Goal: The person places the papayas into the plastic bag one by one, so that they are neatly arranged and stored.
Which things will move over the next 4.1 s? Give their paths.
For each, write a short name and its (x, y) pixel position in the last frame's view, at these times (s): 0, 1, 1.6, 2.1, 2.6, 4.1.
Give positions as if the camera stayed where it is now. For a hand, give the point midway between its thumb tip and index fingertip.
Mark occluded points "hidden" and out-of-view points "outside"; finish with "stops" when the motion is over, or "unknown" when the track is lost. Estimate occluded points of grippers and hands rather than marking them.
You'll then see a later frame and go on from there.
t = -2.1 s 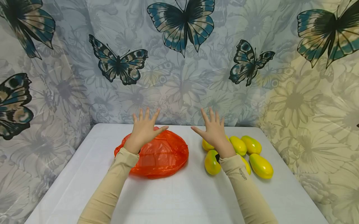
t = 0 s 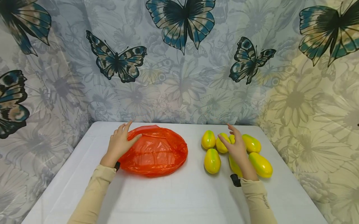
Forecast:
left hand: (140, 128) (128, 135) (126, 137) (125, 139) (123, 139) (121, 141)
right hand: (229, 130) (253, 137) (264, 144) (269, 151) (269, 155) (266, 157)

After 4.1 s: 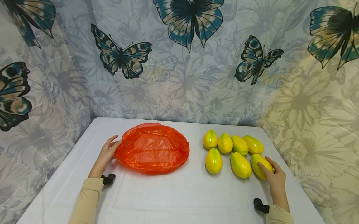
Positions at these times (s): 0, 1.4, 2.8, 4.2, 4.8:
yellow papaya: (262, 167) (261, 163) (248, 148) (226, 141) (219, 139)
right hand: (269, 159) (270, 156) (257, 143) (234, 135) (227, 133)

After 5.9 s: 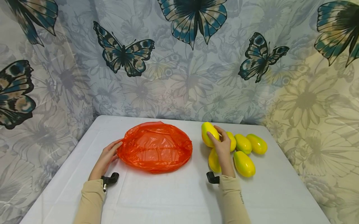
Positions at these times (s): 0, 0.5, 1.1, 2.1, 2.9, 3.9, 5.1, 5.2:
yellow papaya: (210, 134) (204, 134) (195, 134) (184, 135) (173, 137) (161, 140) (149, 144) (148, 144)
right hand: (216, 129) (210, 129) (201, 129) (188, 130) (177, 131) (165, 134) (153, 138) (152, 139)

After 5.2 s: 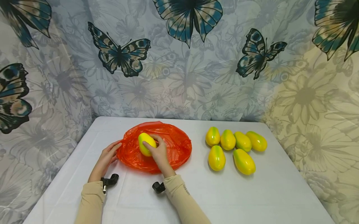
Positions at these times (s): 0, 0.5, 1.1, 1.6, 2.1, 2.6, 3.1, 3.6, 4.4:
yellow papaya: (147, 144) (144, 145) (139, 148) (132, 151) stops
right hand: (151, 139) (147, 139) (143, 142) (141, 145) (140, 147) (140, 148) (148, 143) (158, 139) (175, 133)

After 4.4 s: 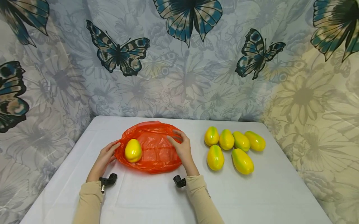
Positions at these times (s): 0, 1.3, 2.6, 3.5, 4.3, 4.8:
right hand: (175, 133) (208, 131) (245, 139) (255, 152) (249, 153) (249, 151)

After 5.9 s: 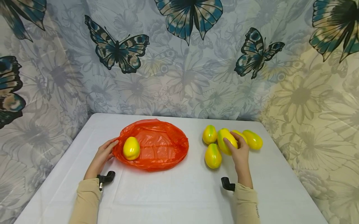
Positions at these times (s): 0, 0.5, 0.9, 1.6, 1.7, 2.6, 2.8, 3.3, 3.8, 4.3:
yellow papaya: (227, 142) (213, 138) (205, 137) (193, 137) (192, 137) (178, 139) (176, 140) (170, 141) (163, 142) (158, 143)
right hand: (233, 135) (219, 131) (211, 130) (198, 130) (196, 130) (181, 133) (178, 133) (172, 135) (166, 136) (160, 137)

